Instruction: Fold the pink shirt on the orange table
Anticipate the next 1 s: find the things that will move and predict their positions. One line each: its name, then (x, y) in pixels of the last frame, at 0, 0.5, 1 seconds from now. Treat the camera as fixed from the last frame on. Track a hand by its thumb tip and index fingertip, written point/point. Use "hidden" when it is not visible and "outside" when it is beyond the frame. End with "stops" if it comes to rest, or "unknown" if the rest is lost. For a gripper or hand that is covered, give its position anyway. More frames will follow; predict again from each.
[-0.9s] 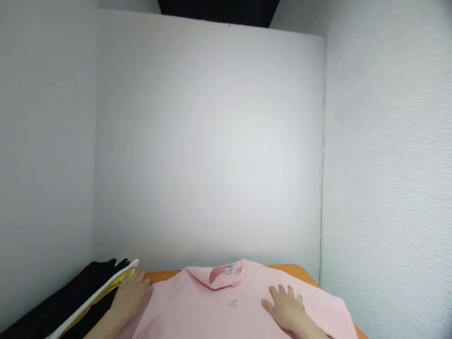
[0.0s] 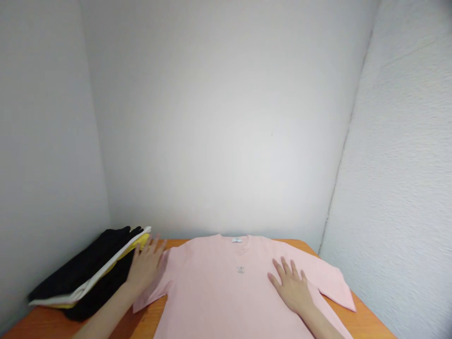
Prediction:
pink T-shirt: (237, 294) (244, 318) (251, 337)
left hand: (163, 258)/(167, 244) (199, 308)/(194, 283) (196, 309)/(188, 282)
right hand: (270, 275)/(275, 260) outside/(290, 306) outside/(320, 325)

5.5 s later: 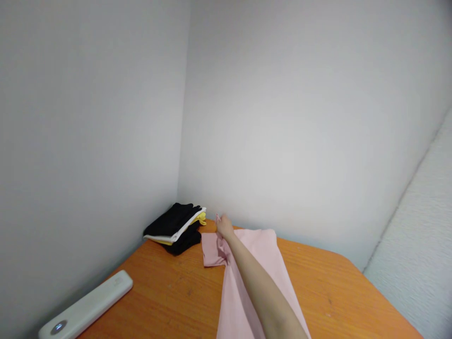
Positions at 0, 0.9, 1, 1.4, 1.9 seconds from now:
pink T-shirt: (253, 282) (254, 279) (253, 276) (249, 262) (258, 271)

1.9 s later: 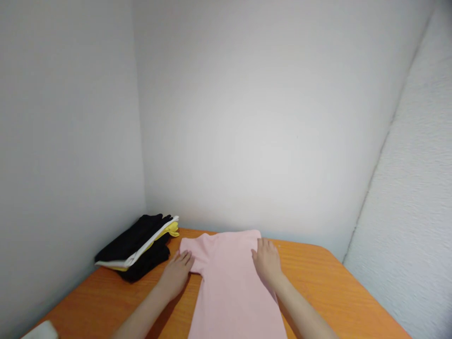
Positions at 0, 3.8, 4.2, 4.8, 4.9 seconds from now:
pink T-shirt: (233, 285) (248, 280) (251, 279) (238, 280) (237, 280)
left hand: (183, 273)/(196, 260) (214, 256)/(218, 252) (233, 298)/(234, 277) (206, 291)/(211, 288) (206, 290)/(212, 288)

